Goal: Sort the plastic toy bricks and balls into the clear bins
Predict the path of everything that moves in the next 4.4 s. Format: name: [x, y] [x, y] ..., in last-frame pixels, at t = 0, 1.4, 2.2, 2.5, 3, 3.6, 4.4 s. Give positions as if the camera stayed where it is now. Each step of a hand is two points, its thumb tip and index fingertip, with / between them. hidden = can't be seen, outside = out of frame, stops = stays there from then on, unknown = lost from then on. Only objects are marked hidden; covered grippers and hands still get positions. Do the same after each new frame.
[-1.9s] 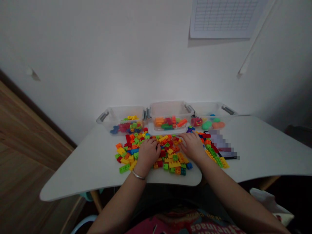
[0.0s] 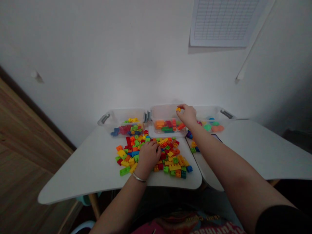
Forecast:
small orange toy brick: hidden [178, 143] [178, 143] [179, 143] [186, 127] [183, 115] hidden
right hand: [178, 111]/[178, 107] [180, 143]/[176, 141] [180, 145]/[175, 142] [180, 146]/[176, 143] [186, 130]/[186, 126] [184, 115]/[181, 115] [178, 134]/[175, 134]

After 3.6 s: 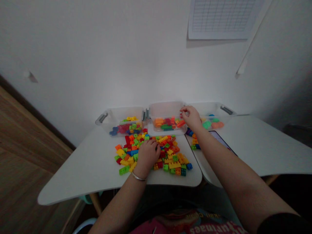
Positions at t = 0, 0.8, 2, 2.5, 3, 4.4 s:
lime green toy brick: hidden hidden hidden hidden [166, 143] [126, 118]
left hand: [158, 145]/[159, 145] [159, 145]/[159, 146] [158, 145]/[159, 146] [163, 146]/[160, 144] [164, 146]/[165, 139] [129, 118]/[125, 115]
right hand: [183, 113]/[180, 112] [177, 132]/[174, 131] [178, 138]/[177, 137] [178, 138]/[177, 137] [171, 144]/[170, 145] [181, 143]/[179, 142]

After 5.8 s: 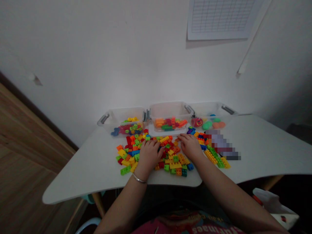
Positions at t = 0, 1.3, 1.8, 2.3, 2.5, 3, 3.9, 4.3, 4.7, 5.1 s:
flat orange toy brick: [177, 140] [179, 111] hidden hidden hidden hidden hidden hidden hidden hidden
right hand: [183, 142]/[178, 137] [183, 113]/[182, 113] [181, 115]/[178, 116] [176, 143]/[172, 136] [167, 165]/[163, 150] [167, 153]/[164, 145] [167, 156]/[166, 152] [170, 149]/[168, 147] [176, 150]/[174, 143] [180, 148]/[178, 140]

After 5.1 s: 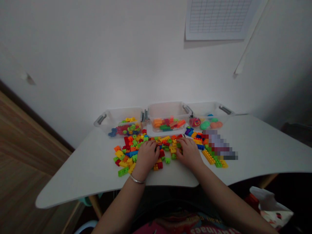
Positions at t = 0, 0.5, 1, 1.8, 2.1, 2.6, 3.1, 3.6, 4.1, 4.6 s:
lime green toy brick: [178, 145] [178, 142] [187, 113] [167, 121] stops
lime green toy brick: hidden hidden hidden hidden hidden hidden hidden hidden [166, 149] [130, 128]
left hand: [158, 147]/[158, 146] [158, 147]/[158, 146] [158, 147]/[159, 146] [158, 147]/[158, 146] [157, 147]/[158, 146] [156, 146]/[157, 145] [157, 146]/[157, 145] [158, 146]/[159, 144] [164, 150]/[165, 149] [135, 124]/[134, 123]
right hand: [178, 148]/[177, 141] [177, 145]/[175, 141] [185, 116]/[186, 111] [179, 115]/[178, 110] [177, 123]/[175, 121] [165, 160]/[165, 156] [167, 156]/[166, 154] [171, 150]/[170, 148] stops

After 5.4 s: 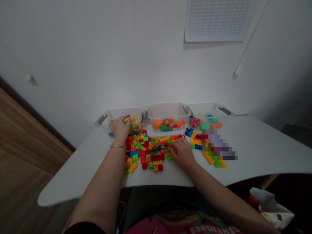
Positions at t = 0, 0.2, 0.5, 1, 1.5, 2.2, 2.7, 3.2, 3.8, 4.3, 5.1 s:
small lime green toy brick: hidden hidden hidden hidden hidden hidden hidden hidden hidden [169, 144] [180, 108]
left hand: [129, 118]/[129, 116] [129, 119]/[131, 118] [141, 127]/[144, 125] [161, 147]/[163, 147] [162, 146]/[163, 147] [163, 148]/[163, 147] [163, 152]/[163, 150] [165, 154]/[163, 144] stops
right hand: [171, 148]/[170, 148] [171, 148]/[170, 148] [171, 148]/[169, 149] [171, 149]/[169, 148] [171, 149]/[169, 148] [171, 149]/[169, 149] [171, 149]/[169, 149] [169, 150]/[167, 146] [169, 149]/[167, 148] [172, 146]/[170, 146] [178, 110]/[180, 111]

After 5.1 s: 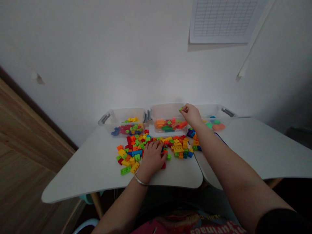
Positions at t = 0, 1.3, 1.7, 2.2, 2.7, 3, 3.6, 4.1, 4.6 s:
lime green toy brick: hidden hidden hidden hidden hidden [172, 152] [172, 150] [184, 127] [177, 108]
right hand: [181, 111]/[183, 111] [177, 148]/[175, 145] [175, 154]/[180, 150] [179, 151]/[180, 148] [176, 151]/[175, 149] [175, 157]/[176, 153] [175, 160]/[172, 156] [183, 129]/[184, 126] [175, 109]/[177, 108]

